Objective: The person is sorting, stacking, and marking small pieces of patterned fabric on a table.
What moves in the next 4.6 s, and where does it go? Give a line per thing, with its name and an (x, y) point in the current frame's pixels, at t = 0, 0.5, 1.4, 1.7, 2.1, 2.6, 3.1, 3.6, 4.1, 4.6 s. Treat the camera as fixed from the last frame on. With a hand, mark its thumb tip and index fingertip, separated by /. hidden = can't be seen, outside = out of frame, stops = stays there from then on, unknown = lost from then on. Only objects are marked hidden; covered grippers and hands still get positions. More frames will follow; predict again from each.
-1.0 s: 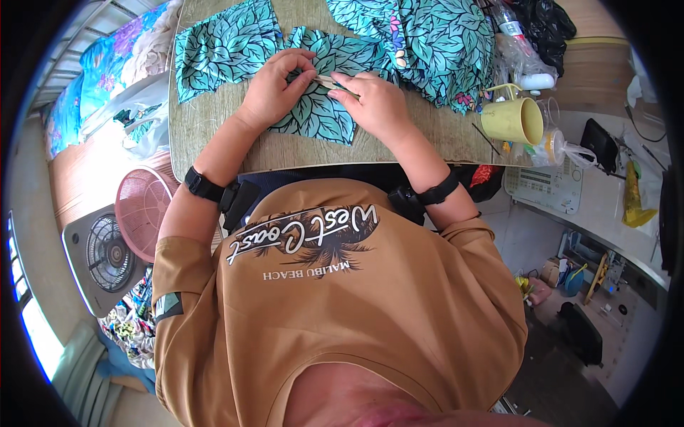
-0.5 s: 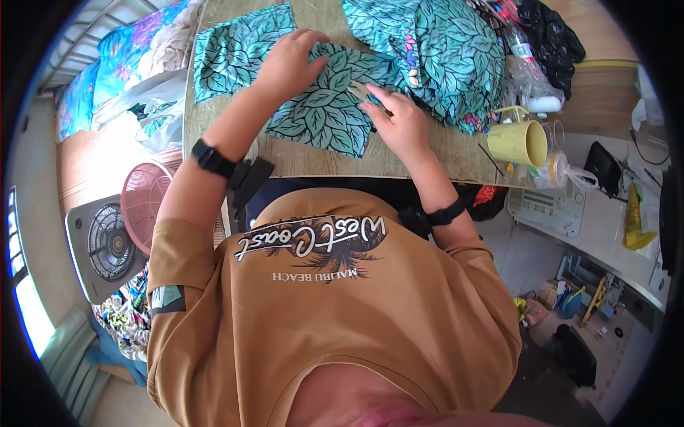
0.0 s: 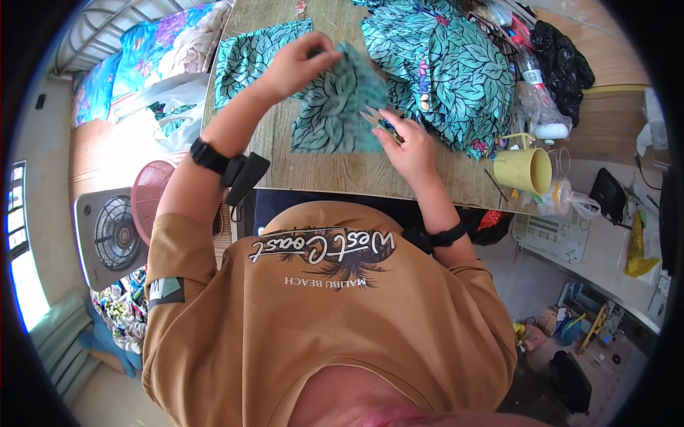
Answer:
small thread snips: (383, 125) (395, 130) (472, 95) (374, 131) (378, 142) (401, 96) (371, 149) (378, 135) stops
teal leaf-print fabric piece: (337, 105) (269, 61) (264, 63) stops
teal leaf-print fabric piece: (468, 75) (468, 75) (487, 75) (421, 97) (357, 107) (358, 87) (348, 110) (349, 118) stops
left hand: (332, 58)/(328, 52) (229, 63)/(215, 48) (335, 81)/(341, 67) (364, 119)/(375, 104) (312, 117)/(312, 107) (324, 75)/(327, 66) (289, 135)/(296, 125) (347, 115)/(348, 104) (340, 107)/(341, 101) (347, 114)/(349, 106)
right hand: (375, 132)/(382, 112) (379, 132)/(388, 110) (460, 95)/(471, 89) (375, 133)/(381, 119) (363, 153)/(377, 132) (393, 103)/(403, 89) (370, 152)/(371, 133) (371, 144)/(376, 123) stops

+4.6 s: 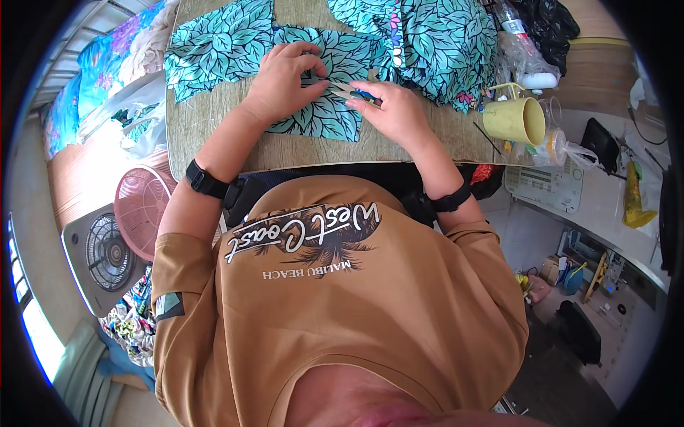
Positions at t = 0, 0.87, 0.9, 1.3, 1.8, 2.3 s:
small thread snips: (353, 93) (338, 85) (338, 85) (349, 79) (352, 88) (353, 91)
teal leaf-print fabric piece: (322, 85) (322, 85) (322, 85) (322, 85) (313, 89) (221, 42)
left hand: (317, 81)/(318, 73) (309, 70)/(306, 65) (309, 70)/(306, 65) (289, 51)/(287, 39) (302, 46)/(303, 27) (179, 59)/(170, 56)
right hand: (347, 105)/(352, 86) (330, 95)/(334, 74) (330, 95)/(333, 75) (344, 89)/(348, 68) (346, 99)/(350, 76) (347, 100)/(350, 77)

